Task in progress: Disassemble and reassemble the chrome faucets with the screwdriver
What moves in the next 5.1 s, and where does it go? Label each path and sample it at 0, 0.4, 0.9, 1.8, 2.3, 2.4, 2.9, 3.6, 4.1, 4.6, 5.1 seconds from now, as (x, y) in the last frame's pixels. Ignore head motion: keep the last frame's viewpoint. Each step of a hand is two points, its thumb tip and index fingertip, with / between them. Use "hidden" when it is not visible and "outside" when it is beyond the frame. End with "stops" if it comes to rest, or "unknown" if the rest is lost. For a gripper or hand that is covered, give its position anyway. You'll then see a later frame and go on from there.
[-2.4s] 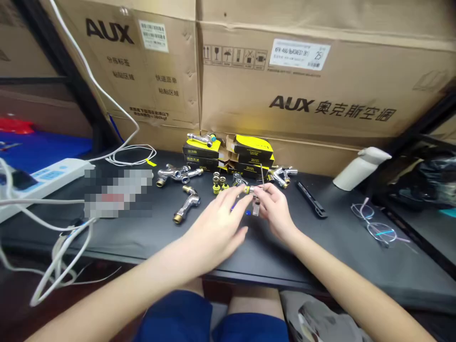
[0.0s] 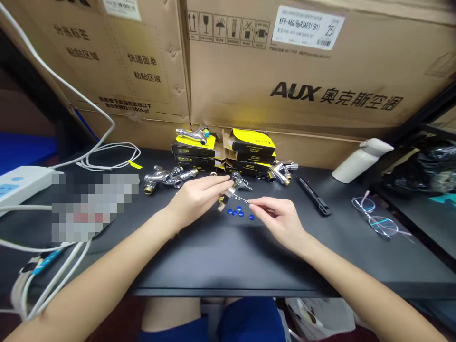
thin screwdriver with red and blue handle: (247, 201) (248, 210) (252, 210) (273, 181) (267, 198) stops
chrome lever handle with valve cartridge: (227, 195) (233, 196) (232, 196) (210, 167) (214, 168) (214, 168) (226, 186) (241, 213) (246, 211) (250, 201) (256, 196)
chrome faucet body with brass ends: (184, 225) (184, 225) (184, 225) (184, 225) (184, 225) (184, 225) (184, 225) (184, 225) (184, 225) (184, 225) (184, 213)
small blue cap: (252, 218) (252, 218) (252, 218) (252, 218) (252, 218) (252, 218) (254, 217) (248, 210) (250, 205) (256, 197) (263, 195)
left hand: (221, 192)/(234, 185) (222, 195)/(237, 191) (223, 195)/(237, 193) (216, 175)/(212, 167) (222, 174)/(218, 168) (223, 175)/(220, 172) (235, 199)/(234, 184) (245, 218)/(250, 207) (246, 218)/(248, 208) (250, 217)/(244, 191) (185, 218)/(192, 208)
right hand: (252, 208)/(248, 207) (250, 210)/(246, 216) (251, 210)/(253, 219) (275, 186)/(270, 185) (271, 199)/(268, 200) (268, 196)/(266, 195) (256, 221)/(255, 219) (252, 214)/(248, 210) (248, 220)/(244, 204) (250, 208)/(250, 197) (254, 205)/(256, 189)

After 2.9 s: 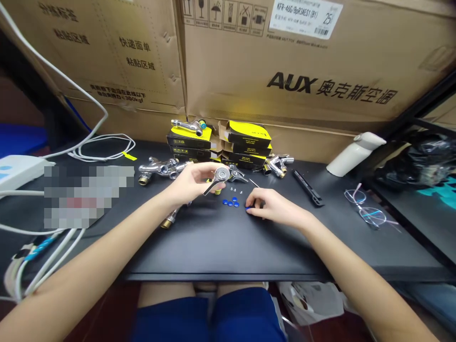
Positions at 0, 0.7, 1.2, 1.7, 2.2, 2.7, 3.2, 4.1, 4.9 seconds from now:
chrome lever handle with valve cartridge: (219, 176) (234, 202) (239, 200) (244, 190) (249, 186) (276, 190) (248, 195) (246, 191) (244, 201)
chrome faucet body with brass ends: (173, 215) (173, 215) (173, 215) (173, 215) (177, 203) (227, 201) (235, 209) (236, 208) (227, 202)
small blue cap: (247, 206) (240, 197) (242, 192) (249, 186) (255, 184) (256, 184) (256, 184) (253, 185) (246, 189)
left hand: (228, 188)/(228, 175) (238, 206)/(243, 197) (239, 207)/(241, 198) (243, 205)/(237, 181) (179, 208)/(186, 199) (225, 214)/(240, 188) (244, 224)/(243, 212) (243, 212)/(226, 196) (235, 185)/(230, 187)
right hand: (250, 211)/(249, 210) (245, 202)/(241, 198) (241, 208)/(237, 193) (243, 197)/(244, 186) (247, 195)/(249, 179) (272, 197)/(285, 174) (252, 201)/(247, 177) (248, 198)/(244, 179) (239, 206)/(256, 218)

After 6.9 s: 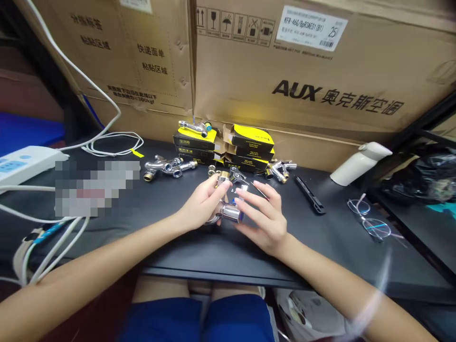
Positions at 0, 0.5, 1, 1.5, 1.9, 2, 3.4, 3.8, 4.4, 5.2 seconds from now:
chrome lever handle with valve cartridge: (232, 213) (234, 227) (236, 217) (240, 226) (242, 219) (242, 220) (240, 207) (247, 210) (251, 207) (251, 197)
chrome faucet body with brass ends: (219, 202) (221, 223) (222, 196) (221, 212) (224, 204) (224, 206) (222, 201) (230, 197) (232, 201) (230, 191)
left hand: (234, 182)/(228, 190) (232, 226)/(228, 216) (226, 196)/(224, 186) (224, 217)/(221, 212) (232, 200)/(226, 191) (234, 196)/(226, 192) (231, 184)/(225, 193) (230, 201)/(228, 187) (238, 205)/(230, 218) (243, 208)/(237, 203)
right hand: (236, 218)/(233, 203) (232, 217)/(224, 203) (223, 234)/(227, 202) (227, 235)/(226, 220) (230, 212)/(231, 218) (234, 207)/(230, 218) (235, 221)/(227, 201) (242, 192)/(233, 193) (245, 201)/(242, 205) (237, 204)/(236, 198)

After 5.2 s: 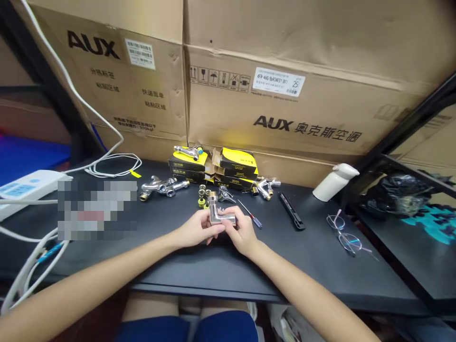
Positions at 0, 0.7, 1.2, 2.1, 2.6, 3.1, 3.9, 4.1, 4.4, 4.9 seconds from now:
chrome lever handle with valve cartridge: (229, 219) (229, 219) (236, 222) (285, 188) (286, 190) stops
chrome faucet body with brass ends: (214, 212) (213, 214) (221, 212) (275, 186) stops
left hand: (225, 227)/(222, 221) (223, 230)/(222, 223) (221, 231)/(220, 213) (205, 204)/(209, 198) (212, 199)/(215, 182) (207, 180)/(221, 161) (172, 170)/(172, 168) (169, 188)/(170, 184) (170, 197)/(173, 191) (172, 182)/(169, 185)
right hand: (221, 222)/(221, 217) (217, 226)/(219, 214) (221, 226)/(226, 216) (288, 191)/(287, 186) (271, 183)/(270, 171) (233, 152)/(225, 129) (236, 193)/(248, 177) (249, 189)/(265, 172) (254, 191)/(268, 175) (249, 192)/(251, 180)

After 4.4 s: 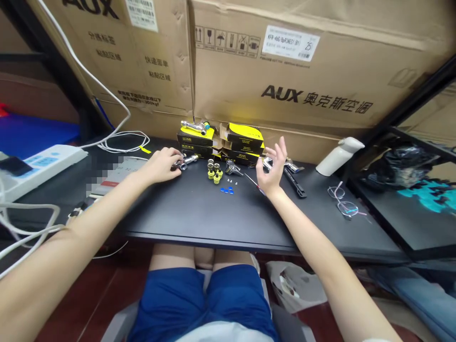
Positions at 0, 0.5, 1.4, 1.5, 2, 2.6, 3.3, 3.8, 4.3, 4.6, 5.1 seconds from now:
chrome faucet body with brass ends: (185, 162) (182, 153) (197, 142) (199, 140) (193, 149) (215, 170) (218, 171) stops
brass and chrome hose nozzle: hidden hidden (223, 151) (233, 146) (242, 172) (231, 185) (228, 184) (232, 188) (233, 187) (230, 190) (235, 187)
left hand: (181, 170)/(183, 165) (183, 154)/(180, 158) (194, 144)/(201, 145) (197, 146)/(203, 146) (204, 163)/(201, 160) (227, 181)/(221, 183) (229, 176)/(223, 182) (229, 180)/(223, 184) (230, 181)/(225, 182) (231, 183)/(227, 183) (230, 178)/(227, 180)
right hand: (260, 162)/(275, 144) (256, 162)/(258, 151) (219, 156)/(221, 157) (225, 150)/(227, 150) (235, 174)/(233, 168) (225, 193)/(224, 183) (228, 191)/(223, 182) (224, 195)/(224, 187) (228, 189)/(225, 193) (229, 183)/(225, 197) (228, 186)/(224, 192)

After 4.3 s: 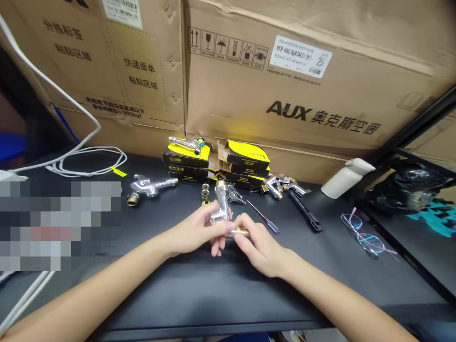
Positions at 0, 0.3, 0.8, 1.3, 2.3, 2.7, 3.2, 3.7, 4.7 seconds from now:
chrome faucet body with brass ends: (222, 208) (224, 210) (223, 207) (220, 205) (220, 207) (190, 199) (173, 206) (168, 208) (157, 210)
brass and chrome hose nozzle: (241, 232) (238, 237) (244, 231) (244, 228) (240, 230) (193, 228) (166, 235) hidden hidden
chrome lever handle: hidden hidden hidden hidden hidden (229, 190) (229, 190) (231, 190) (274, 185)
left hand: (238, 225)/(229, 223) (240, 229)/(232, 225) (238, 222)/(231, 220) (237, 216)/(231, 219) (235, 230)/(233, 216) (205, 189)/(208, 189) (180, 203)/(178, 201) (199, 198)/(210, 193) unknown
right hand: (235, 236)/(230, 240) (237, 227)/(229, 247) (234, 231)/(227, 237) (236, 240)/(231, 221) (231, 241)/(232, 233) (224, 255)/(224, 230) (242, 211)/(240, 209) (239, 207)/(234, 200) (278, 181)/(275, 180)

